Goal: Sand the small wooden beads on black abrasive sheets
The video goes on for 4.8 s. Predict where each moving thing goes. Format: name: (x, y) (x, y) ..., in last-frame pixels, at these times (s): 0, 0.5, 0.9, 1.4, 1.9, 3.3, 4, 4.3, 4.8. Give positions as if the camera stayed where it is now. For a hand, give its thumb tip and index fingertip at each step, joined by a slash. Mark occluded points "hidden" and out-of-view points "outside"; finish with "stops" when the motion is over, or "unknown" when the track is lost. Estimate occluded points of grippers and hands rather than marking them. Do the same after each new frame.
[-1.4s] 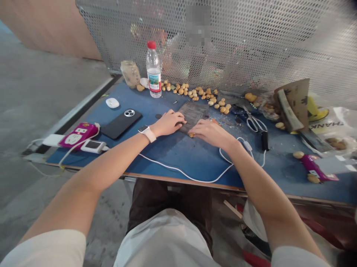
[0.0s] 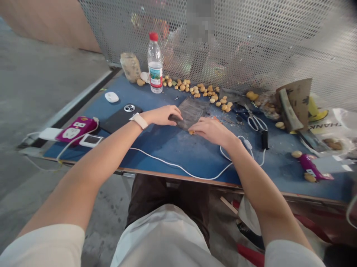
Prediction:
small wooden bead: (191, 132) (193, 135) (194, 135) (191, 132) (197, 124) (196, 128) (204, 121) (201, 124) (200, 122)
left hand: (175, 124)/(182, 121) (175, 124)/(181, 122) (175, 124)/(181, 122) (175, 124)/(181, 122) (176, 124)/(181, 122) (187, 131)/(180, 123) stops
right hand: (191, 130)/(186, 134) (193, 132)/(188, 136) (193, 132)/(188, 135) (192, 129)/(187, 131) (197, 126)/(193, 125) (196, 129)/(191, 127) (201, 123)/(200, 122) (199, 125)/(198, 124) (198, 124)/(197, 123)

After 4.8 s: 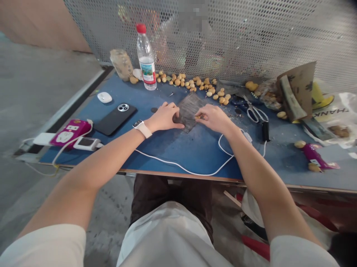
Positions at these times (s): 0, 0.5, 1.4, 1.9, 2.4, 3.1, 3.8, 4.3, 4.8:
black abrasive sheet: (190, 111) (190, 110) (190, 109) (189, 109) (190, 111) (173, 119) (184, 125) (184, 129) (182, 130)
small wooden bead: (197, 117) (202, 113) (198, 119) (192, 119) (213, 105) (203, 111) (198, 120) (193, 135) (193, 130)
left hand: (183, 127)/(176, 120) (182, 127)/(176, 120) (182, 127)/(175, 120) (183, 127)/(176, 120) (180, 125)/(180, 113) (155, 109)/(167, 103) (186, 134)/(190, 118) (187, 143)/(194, 121) (187, 146)/(193, 121)
right hand: (195, 120)/(194, 119) (199, 116)/(198, 116) (195, 122)/(195, 122) (192, 119)/(191, 119) (210, 107)/(210, 106) (203, 113)/(201, 108) (196, 121)/(192, 121) (193, 138)/(191, 137) (192, 131)/(190, 133)

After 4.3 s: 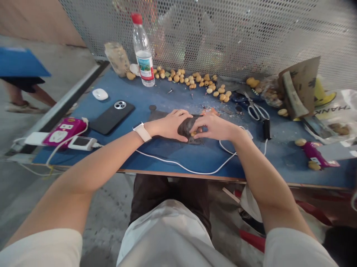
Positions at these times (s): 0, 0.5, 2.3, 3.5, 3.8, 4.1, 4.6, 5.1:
small wooden bead: (193, 133) (193, 129) hidden (188, 131) (195, 130) (198, 126) (200, 113) (200, 116)

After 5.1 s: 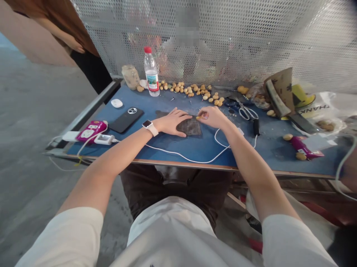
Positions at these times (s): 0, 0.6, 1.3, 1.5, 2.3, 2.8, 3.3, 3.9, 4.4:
black abrasive sheet: (180, 125) (178, 119) (179, 117) (177, 118) (177, 115) stops
small wooden bead: (198, 118) (199, 118) (192, 117) (189, 121) (189, 122) (188, 123) (187, 121) (187, 128) (189, 128)
left hand: (185, 136)/(192, 118) (182, 125)/(191, 129) (162, 120)/(166, 126) (168, 120)/(171, 125) (181, 135)/(187, 122) stops
right hand: (199, 119)/(197, 118) (201, 121)/(197, 119) (194, 119)/(188, 115) (189, 122)/(185, 120) (189, 124)/(186, 121) (188, 124)/(185, 123) (187, 125)/(185, 124) (188, 129)/(187, 127) (189, 130)/(188, 128)

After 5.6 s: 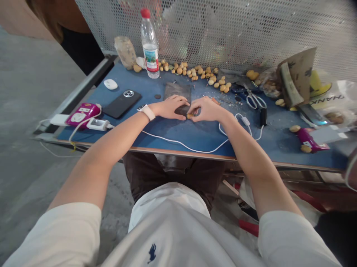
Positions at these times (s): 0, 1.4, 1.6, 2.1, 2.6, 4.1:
black abrasive sheet: (177, 98) (178, 98) (177, 98) (178, 99) (178, 98) (187, 102)
small wooden bead: (190, 116) (188, 115) (191, 118) (192, 119) (192, 114) (204, 88)
left hand: (185, 120)/(189, 107) (185, 120)/(190, 107) (185, 119)/(190, 107) (185, 120)/(190, 107) (185, 119)/(190, 107) (175, 102)/(177, 86)
right hand: (189, 118)/(187, 117) (187, 116)/(183, 117) (187, 119)/(186, 120) (188, 118)/(188, 119) (190, 116)/(189, 115) (197, 91)/(197, 79)

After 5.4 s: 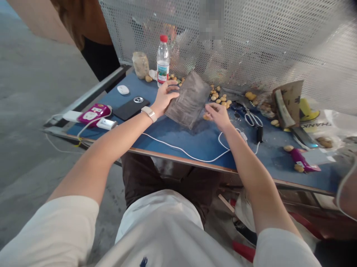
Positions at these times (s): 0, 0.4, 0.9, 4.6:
black abrasive sheet: (188, 100) (193, 105) (247, 75) (243, 89)
left hand: (179, 95)/(176, 84) (181, 101)/(179, 88) (178, 101)/(180, 94) (186, 120)/(189, 120)
right hand: (202, 105)/(203, 110) (211, 97)/(210, 109) (237, 89)/(231, 97) unknown

